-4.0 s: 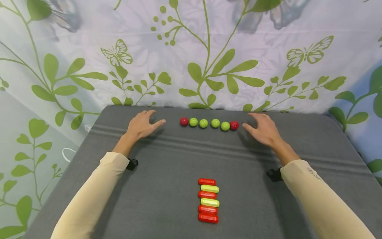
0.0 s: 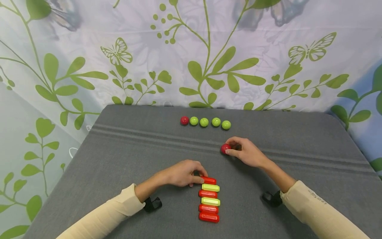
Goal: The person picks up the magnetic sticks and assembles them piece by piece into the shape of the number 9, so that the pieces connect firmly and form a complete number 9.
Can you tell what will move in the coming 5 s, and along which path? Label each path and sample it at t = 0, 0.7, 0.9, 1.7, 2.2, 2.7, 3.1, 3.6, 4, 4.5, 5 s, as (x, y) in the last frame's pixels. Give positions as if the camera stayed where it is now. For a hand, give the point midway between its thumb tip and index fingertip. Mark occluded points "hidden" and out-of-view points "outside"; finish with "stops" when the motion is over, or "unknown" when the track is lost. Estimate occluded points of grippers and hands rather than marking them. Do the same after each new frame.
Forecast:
red magnetic stick: (208, 180) (209, 151) (210, 147) (214, 148) stops
left hand: (208, 181) (210, 153) (211, 150) (215, 148) (214, 147) (214, 148) (213, 148) (214, 148) (201, 131) (188, 118) (189, 121)

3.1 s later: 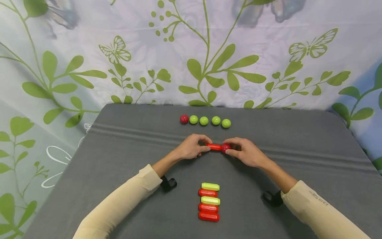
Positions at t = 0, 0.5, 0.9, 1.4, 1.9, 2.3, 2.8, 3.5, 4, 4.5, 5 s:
red magnetic ball: (184, 119) (184, 119) (184, 119) (184, 119) (184, 120) (184, 120) (184, 120) (198, 140) (201, 146) stops
left hand: (213, 147) (214, 146) (201, 130) (188, 117) (188, 119) (187, 119) (188, 120) (202, 140) (205, 146) stops

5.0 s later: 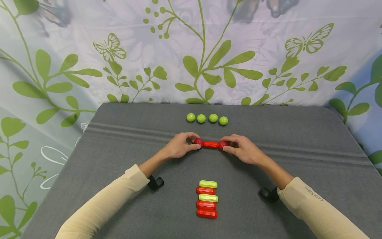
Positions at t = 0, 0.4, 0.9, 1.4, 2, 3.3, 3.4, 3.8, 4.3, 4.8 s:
lime green magnetic stick: (208, 184) (208, 184) (208, 184) (208, 184) (208, 184) (203, 168) (202, 165) (199, 159) (198, 155) (198, 154)
left hand: (202, 143) (203, 143) (202, 145) (213, 180) (216, 186) (208, 164) (206, 161) (203, 155) (200, 151) (200, 150)

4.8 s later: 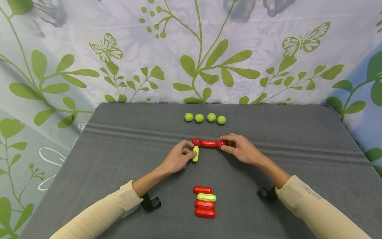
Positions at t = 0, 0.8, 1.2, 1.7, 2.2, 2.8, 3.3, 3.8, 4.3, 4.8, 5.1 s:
left hand: (198, 150) (198, 152) (198, 152) (197, 153) (193, 145) (188, 131) (191, 122) (191, 115) stops

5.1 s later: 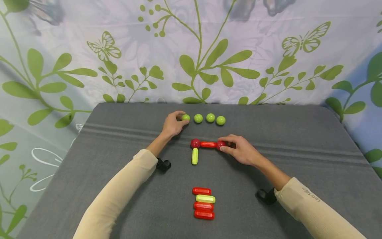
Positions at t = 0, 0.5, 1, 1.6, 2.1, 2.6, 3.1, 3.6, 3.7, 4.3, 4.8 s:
lime green magnetic ball: (186, 119) (185, 124) (183, 137) (188, 154) (190, 163) (192, 168) stops
left hand: (189, 117) (188, 122) (187, 135) (192, 154) (194, 164) (196, 169) (196, 169) (196, 168) (196, 168) (201, 168) (202, 169)

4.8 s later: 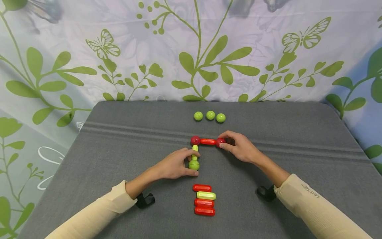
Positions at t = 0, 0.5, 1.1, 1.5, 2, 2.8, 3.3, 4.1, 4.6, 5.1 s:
right hand: (222, 143) (222, 143) (222, 143) (222, 143) (222, 143) (222, 143) (224, 141) (219, 167) (212, 179) (208, 185)

